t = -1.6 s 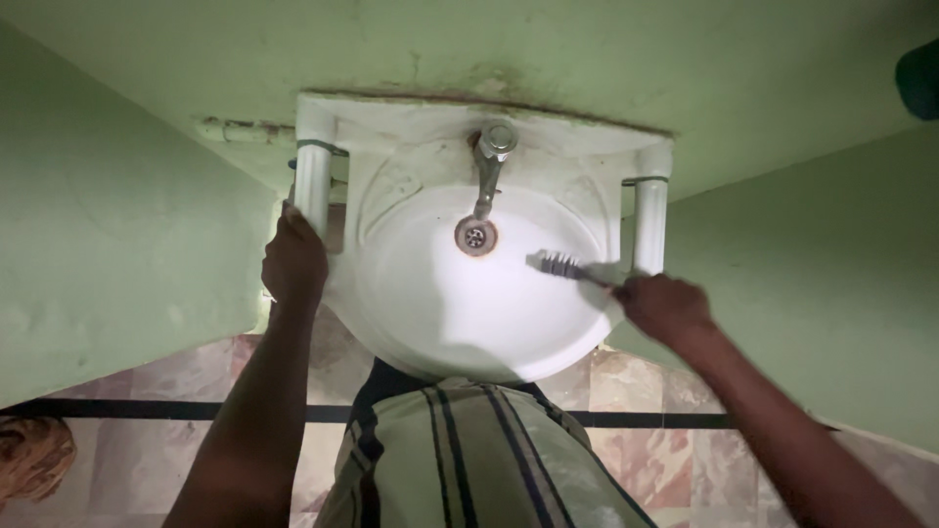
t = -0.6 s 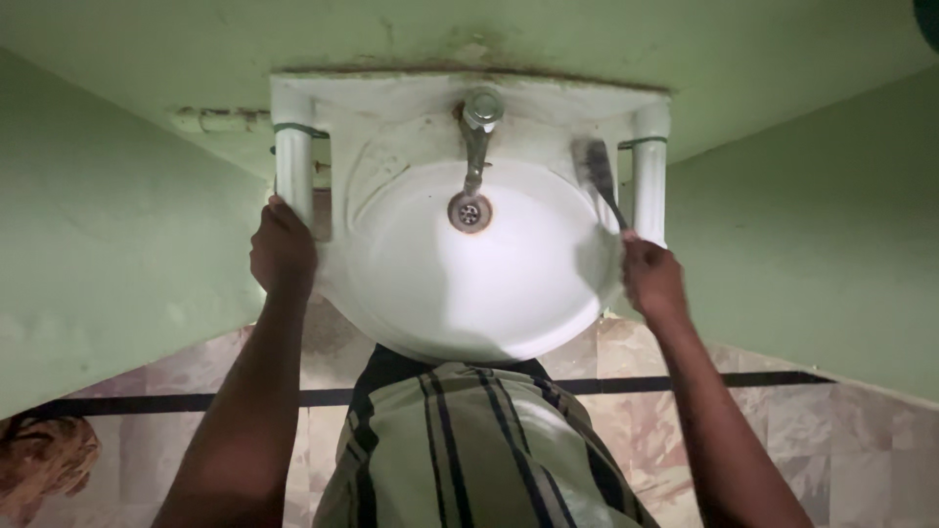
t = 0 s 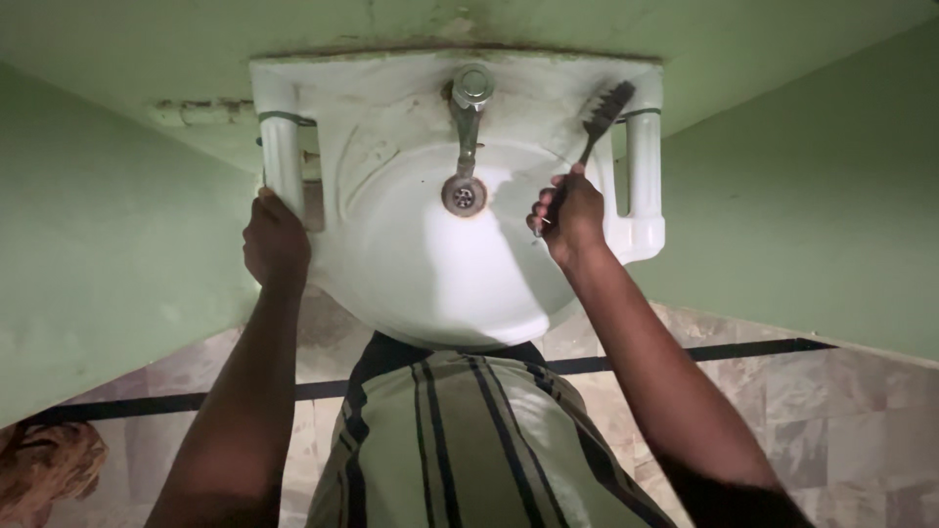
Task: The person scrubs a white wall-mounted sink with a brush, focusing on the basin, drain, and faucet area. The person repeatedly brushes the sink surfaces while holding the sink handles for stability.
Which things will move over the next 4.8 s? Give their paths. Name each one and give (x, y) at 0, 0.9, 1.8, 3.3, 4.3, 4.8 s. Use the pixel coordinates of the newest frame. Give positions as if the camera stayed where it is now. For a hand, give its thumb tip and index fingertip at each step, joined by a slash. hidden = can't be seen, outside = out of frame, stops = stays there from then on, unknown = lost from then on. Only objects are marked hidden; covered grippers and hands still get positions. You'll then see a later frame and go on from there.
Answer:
dark long-handled scrub brush: (585, 153) (491, 164) (483, 193) (394, 212) (407, 225) (404, 249)
left hand: (267, 190)/(277, 201) (267, 185)/(274, 194) (268, 184)/(272, 188) (265, 187)/(249, 176) (273, 193)/(273, 198) (270, 188)/(281, 199)
right hand: (576, 167)/(557, 182) (482, 196)/(465, 212) (477, 228)/(464, 247) (437, 229)/(444, 244) (430, 237)/(434, 253) (433, 259)/(449, 280)

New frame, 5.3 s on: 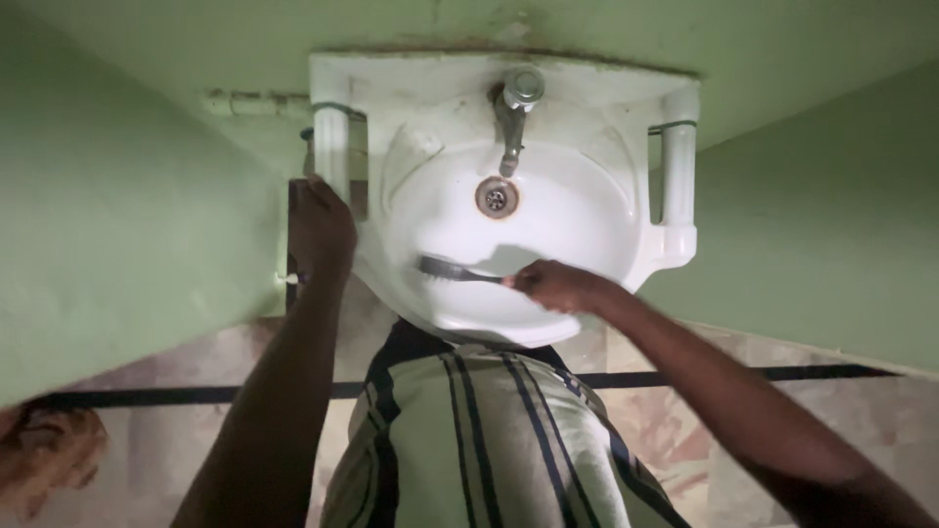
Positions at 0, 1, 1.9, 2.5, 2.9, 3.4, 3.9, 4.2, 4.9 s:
dark long-handled scrub brush: (484, 279) (515, 266) (486, 219) (477, 223) (432, 248) (459, 234) (588, 247) (472, 255) (477, 225)
right hand: (511, 283)/(525, 298) (531, 256)/(563, 274) (498, 227)/(497, 246) (484, 228)/(480, 245) (441, 252)/(438, 276) (470, 245)/(472, 266) (605, 246)/(616, 272) (485, 261)/(503, 289) (490, 238)/(504, 264)

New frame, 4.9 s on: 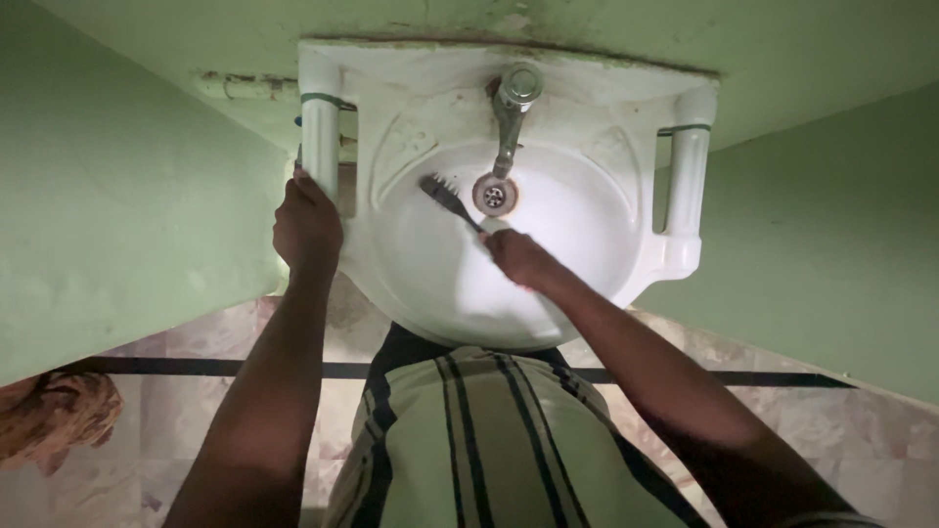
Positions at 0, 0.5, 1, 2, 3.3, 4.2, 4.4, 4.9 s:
dark long-handled scrub brush: (472, 223) (472, 229) (470, 226) (570, 274) (530, 213) (484, 254) (503, 205) (474, 232)
right hand: (485, 237)/(500, 264) (489, 243)/(498, 258) (493, 230)/(495, 240) (581, 267)/(627, 276) (542, 226)/(558, 243) (501, 249)/(534, 273) (512, 213)/(535, 236) (487, 243)/(492, 267)

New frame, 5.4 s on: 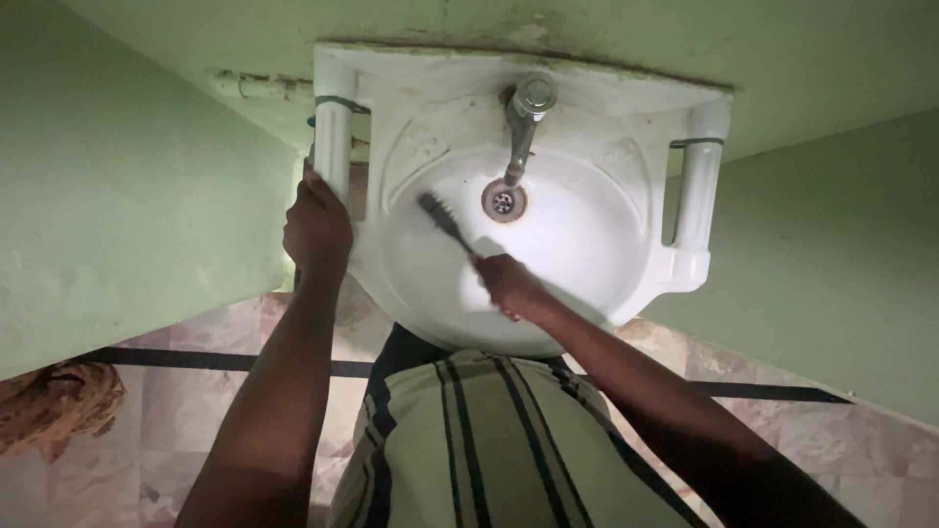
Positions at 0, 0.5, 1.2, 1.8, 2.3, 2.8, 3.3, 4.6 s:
dark long-handled scrub brush: (465, 246) (456, 253) (449, 293) (501, 277) (529, 273) (547, 282) (503, 273) (541, 234)
right hand: (478, 259)/(491, 283) (475, 259)/(493, 294) (468, 291)/(483, 325) (511, 276)/(535, 306) (541, 275)/(562, 296) (561, 280)/(580, 292) (520, 280)/(547, 304) (545, 251)/(555, 281)

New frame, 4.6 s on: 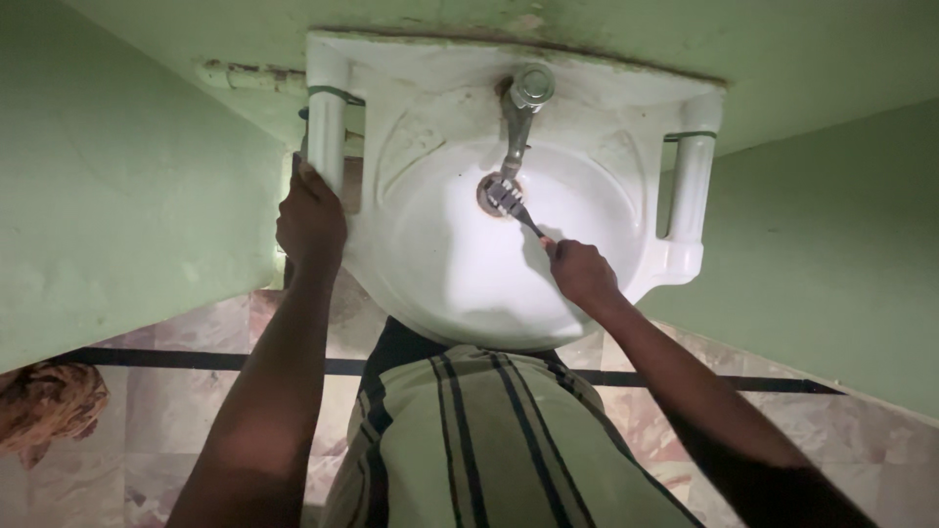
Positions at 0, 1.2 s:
right hand: (538, 244)/(548, 275) (553, 250)/(572, 275)

